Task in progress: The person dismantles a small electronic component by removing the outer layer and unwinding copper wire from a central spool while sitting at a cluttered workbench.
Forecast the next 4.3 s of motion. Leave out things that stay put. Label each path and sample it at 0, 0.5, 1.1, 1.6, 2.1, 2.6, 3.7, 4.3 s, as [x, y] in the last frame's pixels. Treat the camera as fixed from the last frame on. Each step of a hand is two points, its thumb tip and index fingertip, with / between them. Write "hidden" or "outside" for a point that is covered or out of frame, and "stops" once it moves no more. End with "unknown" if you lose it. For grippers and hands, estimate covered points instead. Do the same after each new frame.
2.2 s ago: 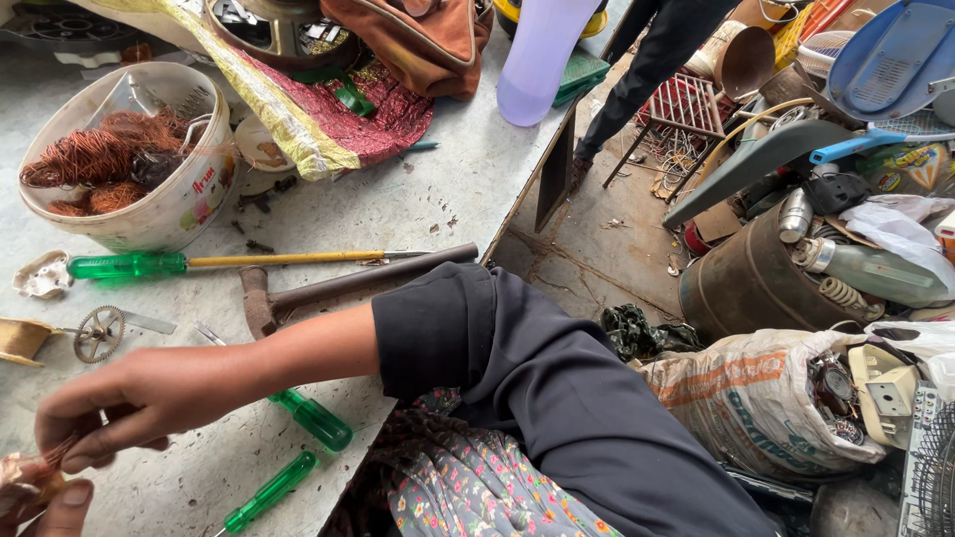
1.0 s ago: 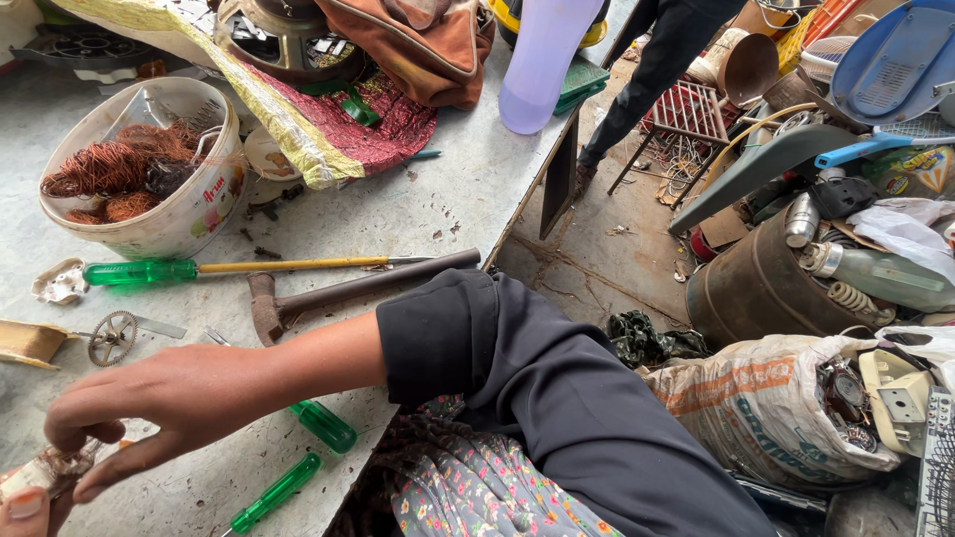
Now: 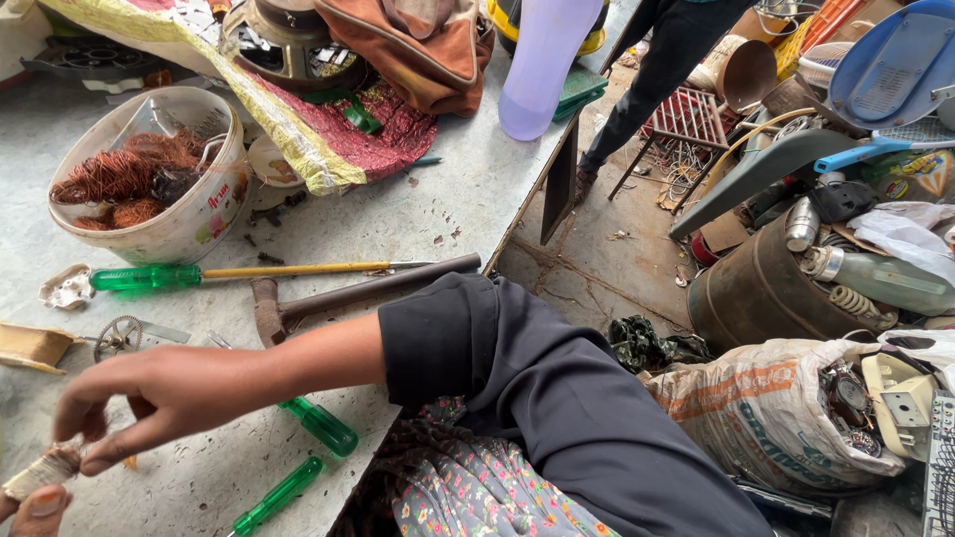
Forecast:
small cream spool wound with copper wire: [42, 473] [56, 474] [54, 463] [69, 460] [58, 418] [85, 434] [111, 452] [112, 481]
left hand: [95, 405]/[82, 380] [80, 444]/[72, 433] [72, 484]/[77, 470] [77, 466]/[82, 466] [63, 453]/[69, 447] [77, 453]/[65, 457] [87, 462]/[121, 450] [63, 475]/[141, 454]
right hand: [104, 470]/[63, 440] [99, 475]/[93, 460] [94, 457]/[107, 443] [128, 473]/[102, 471] [131, 412]/[92, 408] [143, 431]/[128, 430] [122, 426]/[122, 422] [106, 446]/[111, 436]

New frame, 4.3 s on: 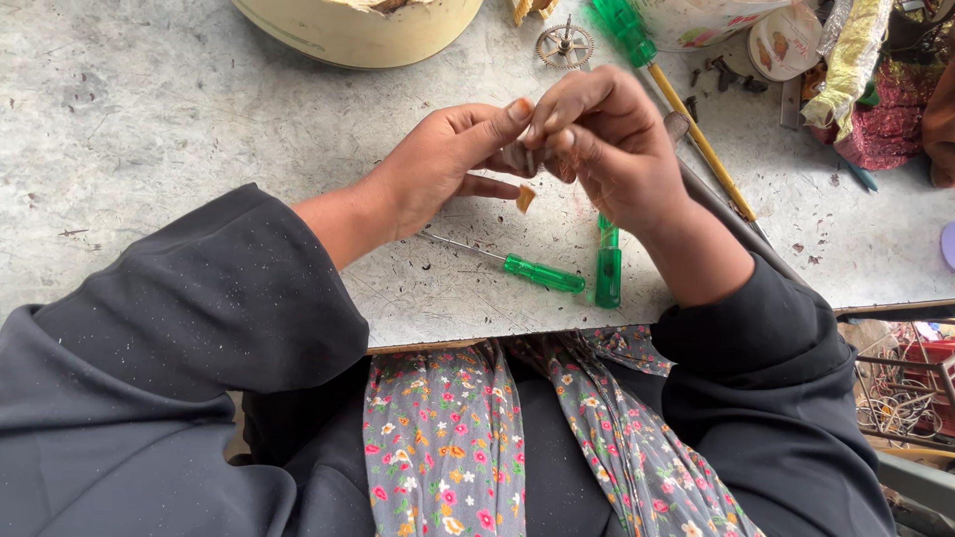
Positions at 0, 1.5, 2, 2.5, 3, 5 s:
small cream spool wound with copper wire: [522, 146] [553, 80] [484, 38] hidden hidden [480, 98]
left hand: [515, 107]/[531, 151] [541, 132]/[544, 101] [452, 60]/[477, 47] [394, 64]/[409, 90] unknown
right hand: [573, 126]/[575, 123] [551, 114]/[535, 74] [552, 118]/[551, 79] [537, 154]/[534, 109] [552, 135]/[550, 129] [745, 112]/[734, 118]

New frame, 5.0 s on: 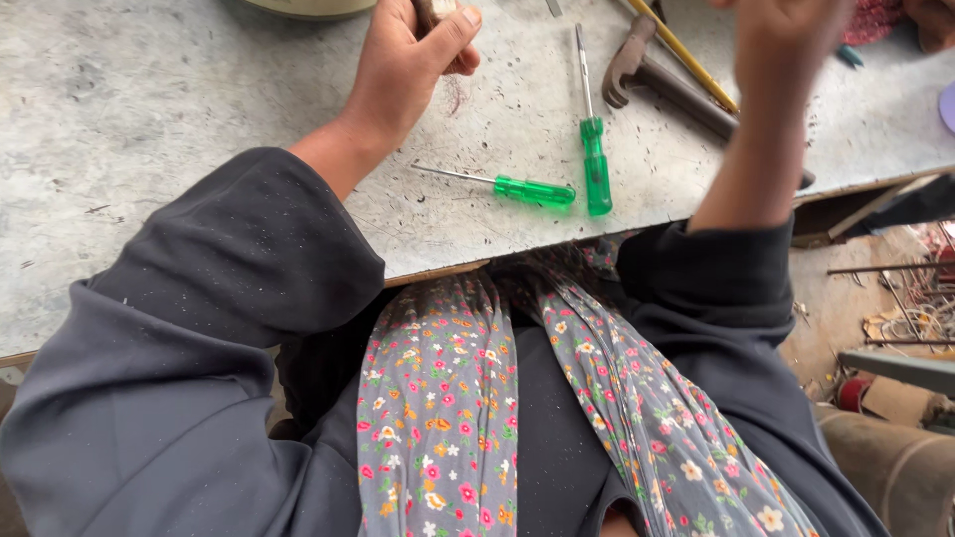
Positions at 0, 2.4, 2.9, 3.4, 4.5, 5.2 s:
small cream spool wound with copper wire: [434, 10] hidden [317, 112] hidden outside outside
right hand: outside [438, 60]/[430, 36] [358, 248]/[298, 194] outside outside outside

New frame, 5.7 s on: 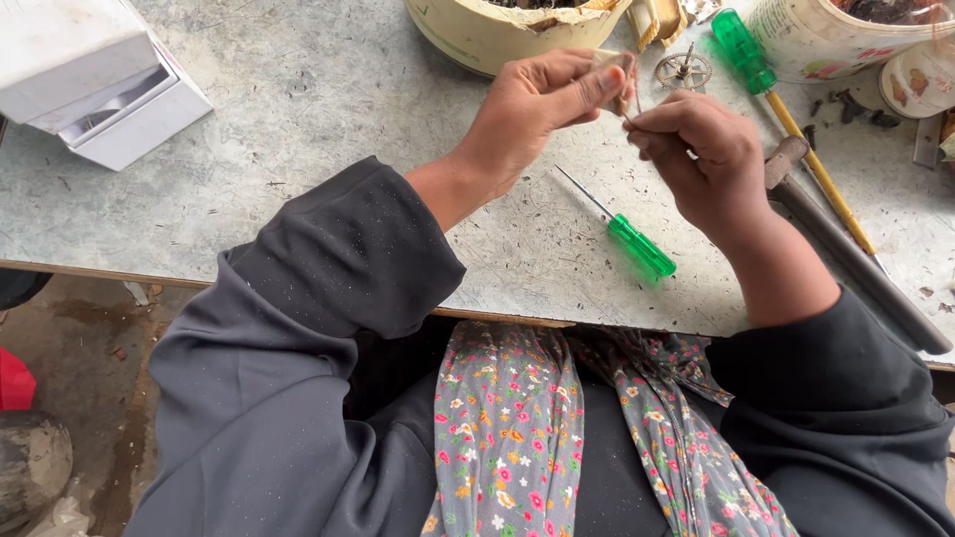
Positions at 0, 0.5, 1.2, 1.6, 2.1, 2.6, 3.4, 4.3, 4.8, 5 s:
small cream spool wound with copper wire: [615, 78] [631, 110] [631, 154] [635, 165] [599, 165] [600, 176] [614, 129] [628, 106] [619, 121] [624, 123]
left hand: [603, 77]/[621, 94] [616, 125]/[636, 114] [623, 177]/[605, 173] [631, 199]/[601, 179] [612, 194]/[593, 171] [584, 186]/[578, 173] [611, 142]/[616, 134] [614, 129]/[621, 112] [618, 125]/[627, 123] [625, 122]/[632, 124]
right hand: [637, 134]/[637, 131] [712, 80]/[708, 109] [700, 119]/[677, 157] [720, 99]/[697, 137] [609, 182]/[623, 150] [587, 210]/[647, 199] [587, 180]/[615, 168] [640, 133]/[649, 117] [629, 155]/[645, 161] [629, 153]/[662, 172]

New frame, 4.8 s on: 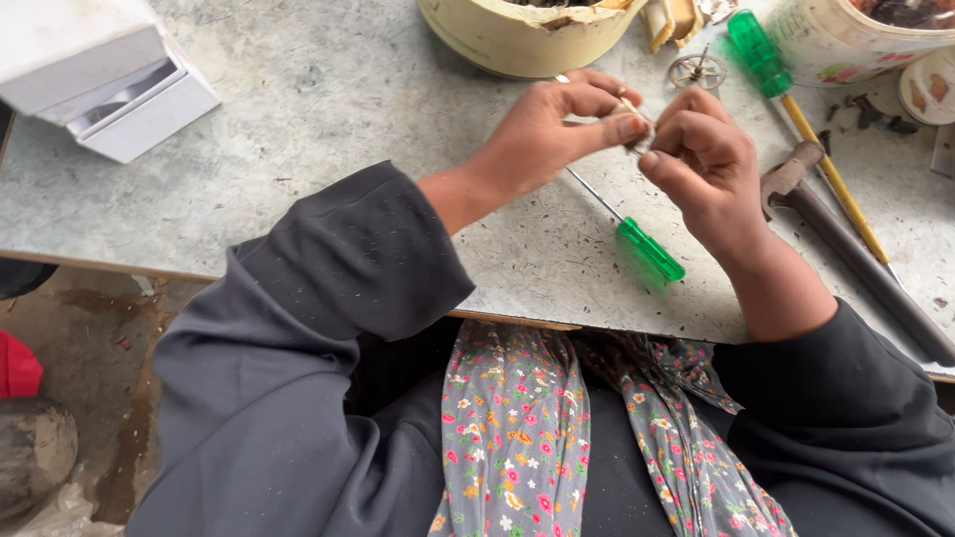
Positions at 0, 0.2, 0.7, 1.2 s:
small cream spool wound with copper wire: [634, 125] [639, 127] [614, 87] [635, 127]
left hand: [633, 129]/[641, 127] [640, 126]/[646, 129] [611, 87]/[623, 103] [637, 132]/[640, 136]
right hand: [642, 160]/[658, 166] [642, 158]/[675, 178] [650, 140]/[679, 163] [776, 76]/[750, 100]

